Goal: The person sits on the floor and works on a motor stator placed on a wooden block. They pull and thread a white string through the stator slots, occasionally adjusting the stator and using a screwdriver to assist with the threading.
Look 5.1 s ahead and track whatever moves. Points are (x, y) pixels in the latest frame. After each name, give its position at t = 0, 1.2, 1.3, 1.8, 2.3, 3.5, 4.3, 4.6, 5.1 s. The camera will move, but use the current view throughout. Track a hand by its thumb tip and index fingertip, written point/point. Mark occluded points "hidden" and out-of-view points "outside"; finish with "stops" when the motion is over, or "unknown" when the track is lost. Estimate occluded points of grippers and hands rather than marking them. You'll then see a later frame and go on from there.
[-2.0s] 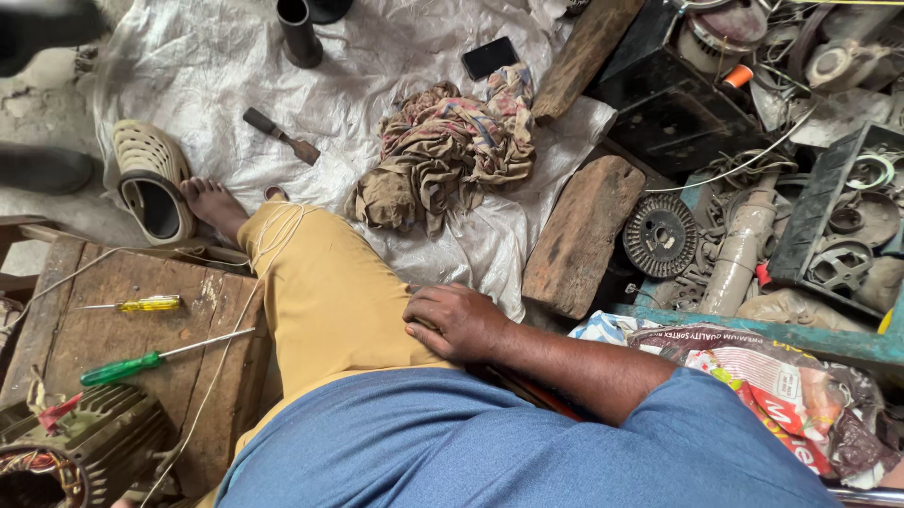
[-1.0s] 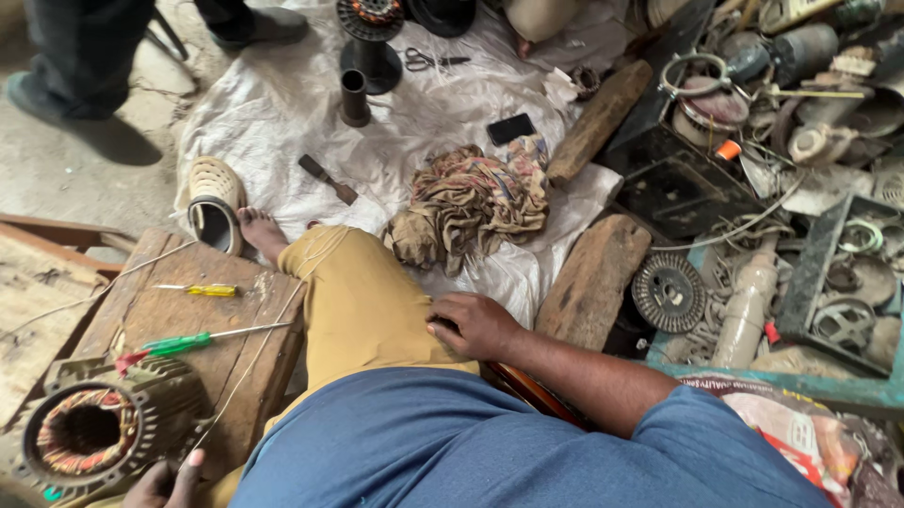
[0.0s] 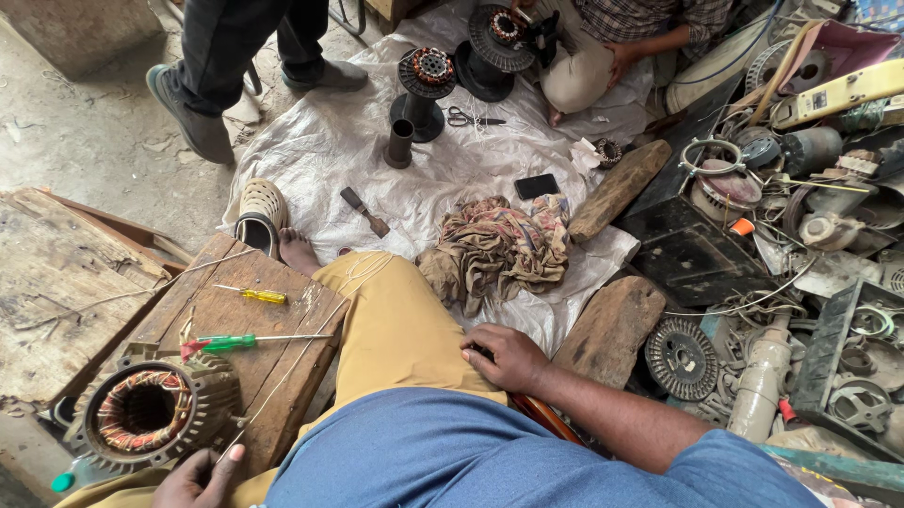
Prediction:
white string: (294, 367) (302, 355) (304, 358) (289, 353) (269, 376) (230, 392) (144, 460) (148, 463) (192, 405)
left hand: (238, 450)/(224, 477) (255, 435)/(240, 460) (254, 436)/(239, 457) (249, 439)/(243, 450) (244, 451)/(243, 448) (202, 408)/(156, 392) (206, 414)/(154, 395) (205, 413)/(159, 403) (209, 413)/(152, 396)
right hand: (465, 355)/(465, 345) (471, 350)/(471, 340) (471, 349)/(471, 338) (469, 342)/(468, 334) (361, 340)/(354, 327) (232, 450)/(228, 461) (175, 446)/(190, 460) (178, 450)/(193, 464) (203, 418)/(205, 429)

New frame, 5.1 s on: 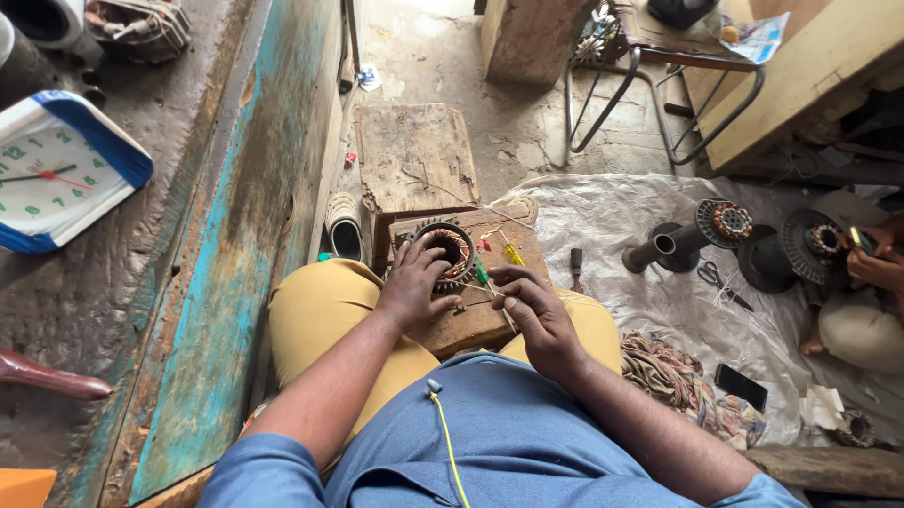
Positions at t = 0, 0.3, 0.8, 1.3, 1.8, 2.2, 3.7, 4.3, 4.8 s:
white string: (480, 288) (489, 300) (439, 307) (468, 308) (474, 317) (365, 331) (402, 298) (337, 327) (333, 321)
left hand: (459, 300)/(448, 262) (482, 334)/(473, 309) (328, 313)/(312, 311) (325, 328)/(293, 323) (292, 327)/(274, 314) (475, 382)/(490, 317) (244, 296)/(235, 292) (455, 356)/(467, 338) (448, 354)/(456, 292)
right hand: (510, 301)/(499, 308) (513, 311)/(505, 315) (567, 311)/(558, 306) (662, 287)/(658, 277) (685, 290)/(687, 283) (499, 371)/(490, 355) (616, 303)/(614, 291) (536, 361)/(532, 348) (539, 344)/(536, 334)

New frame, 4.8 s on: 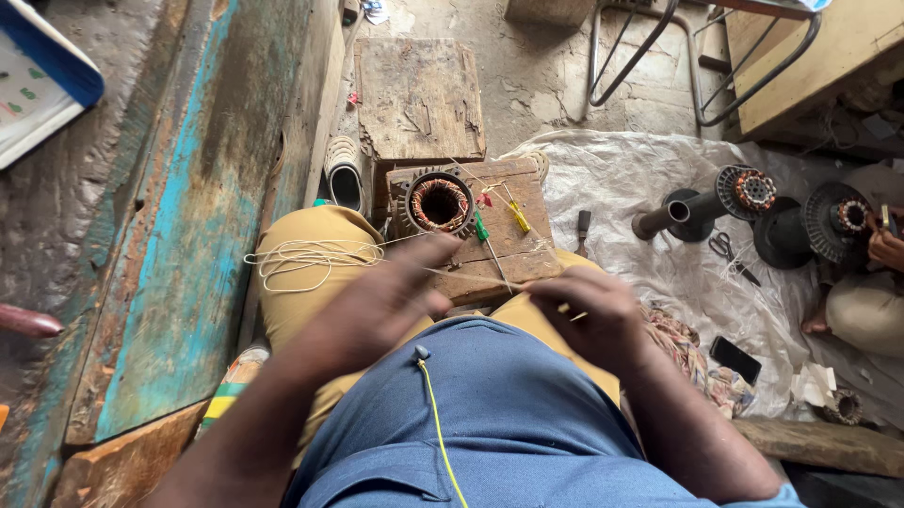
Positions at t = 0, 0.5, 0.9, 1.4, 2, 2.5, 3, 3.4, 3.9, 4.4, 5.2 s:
white string: (325, 258) (380, 263) (326, 256) (363, 246) (379, 256) (383, 260) (328, 248) (327, 252) stops
left hand: (438, 300)/(452, 238) (302, 265)/(295, 259) (480, 348)/(498, 281) (263, 230)/(246, 231) (245, 244)/(230, 249) (261, 253)/(249, 249) (429, 295)/(440, 231) (502, 327)/(501, 308) (456, 293)/(452, 288) (443, 297)/(439, 298) (494, 334)/(508, 317)
right hand: (534, 299)/(532, 289) (579, 271)/(579, 262) (485, 338)/(478, 319) (589, 278)/(588, 267) (828, 282)/(825, 273) (883, 295)/(877, 289) (572, 279)/(572, 265) (505, 315)/(509, 305) (555, 297)/(552, 284) (593, 285)/(594, 274) (521, 327)/(520, 312)

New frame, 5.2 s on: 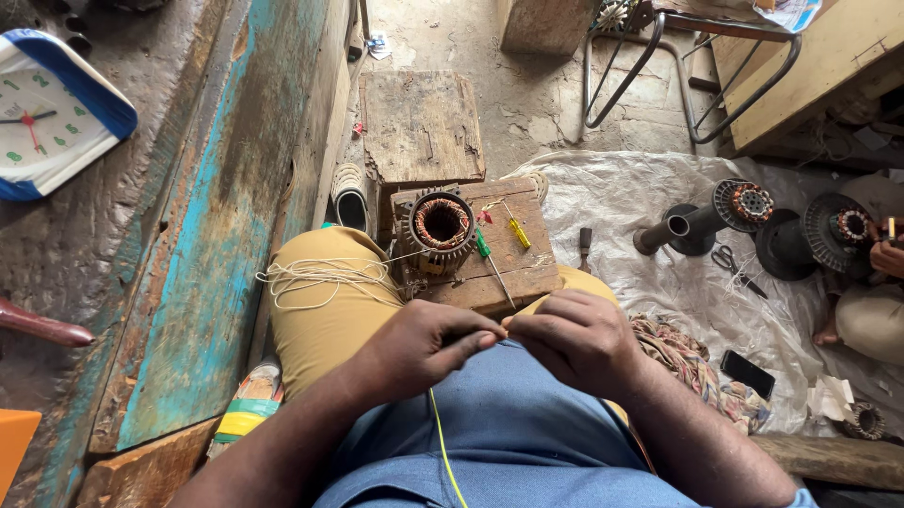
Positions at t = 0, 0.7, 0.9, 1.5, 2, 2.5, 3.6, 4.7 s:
thin copper wire needle: hidden (515, 313) (529, 306) (543, 299) (551, 300) (558, 302) (543, 304) (506, 320)
left hand: (492, 345)/(506, 329) (443, 336)/(440, 330) (454, 346)/(454, 342) (466, 346)/(465, 342) (463, 345)/(466, 339) (451, 325)/(456, 325) (444, 318)/(446, 316) (465, 336)/(469, 333)
right hand: (518, 338)/(516, 323) (574, 299)/(581, 297) (589, 279)/(598, 282) (613, 261)/(621, 264) (629, 259)/(636, 262) (656, 290)/(645, 288) (637, 280)/(630, 268) (546, 318)/(547, 307)

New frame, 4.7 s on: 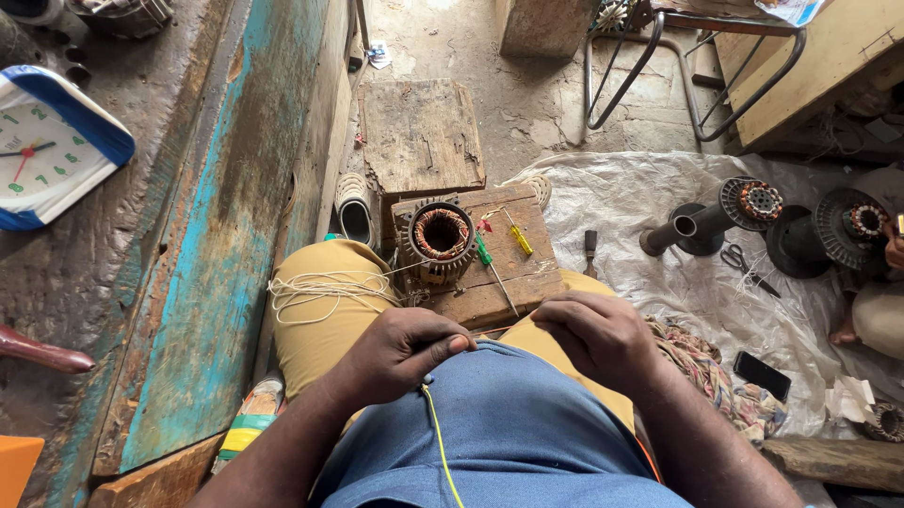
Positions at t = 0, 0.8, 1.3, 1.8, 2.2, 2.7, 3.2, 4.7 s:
white string: (331, 291) (331, 291) (325, 293) (327, 290) (320, 292) (310, 294) stops
thin copper wire needle: (501, 329) (516, 320) (512, 309) (500, 307) hidden hidden hidden hidden
left hand: (461, 347)/(466, 343) (441, 348)/(446, 339) (470, 322)/(470, 313) (487, 334)/(493, 309) (477, 315)/(482, 263) (442, 299)/(444, 281) (435, 295)/(431, 283) (432, 287)/(429, 275)
right hand: (541, 325)/(541, 315) (580, 299)/(583, 291) (565, 294)/(560, 287) (514, 309)/(514, 300) (514, 316)/(517, 305) (517, 334)/(509, 323) (526, 306)/(530, 297) (524, 325)/(529, 314)

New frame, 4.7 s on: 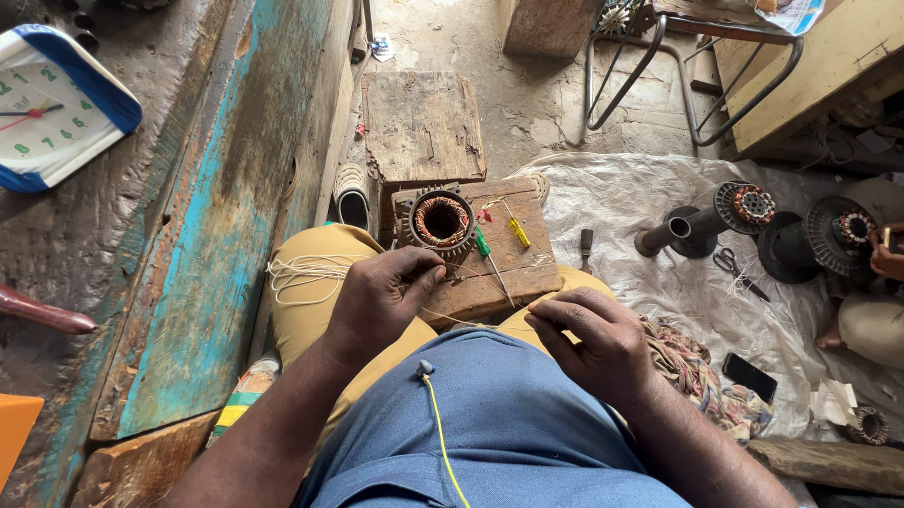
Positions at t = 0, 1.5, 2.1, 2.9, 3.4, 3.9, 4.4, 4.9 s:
white string: (314, 275) (328, 273) (328, 275) (328, 274) (335, 275) (344, 276) (340, 277) (326, 285)
left hand: (441, 276)/(438, 263) (472, 300)/(470, 291) (476, 295)/(478, 285) (475, 299)/(476, 287) (489, 307)/(492, 295) (488, 301)/(488, 293) (493, 295)/(491, 286) (429, 192)/(409, 179)
right hand: (531, 318)/(537, 308) (516, 325)/(517, 307) (519, 329)/(518, 317) (528, 330)/(513, 319) (523, 331)/(516, 320) (522, 329)/(515, 318) (526, 323)/(519, 312) (600, 271)/(604, 262)

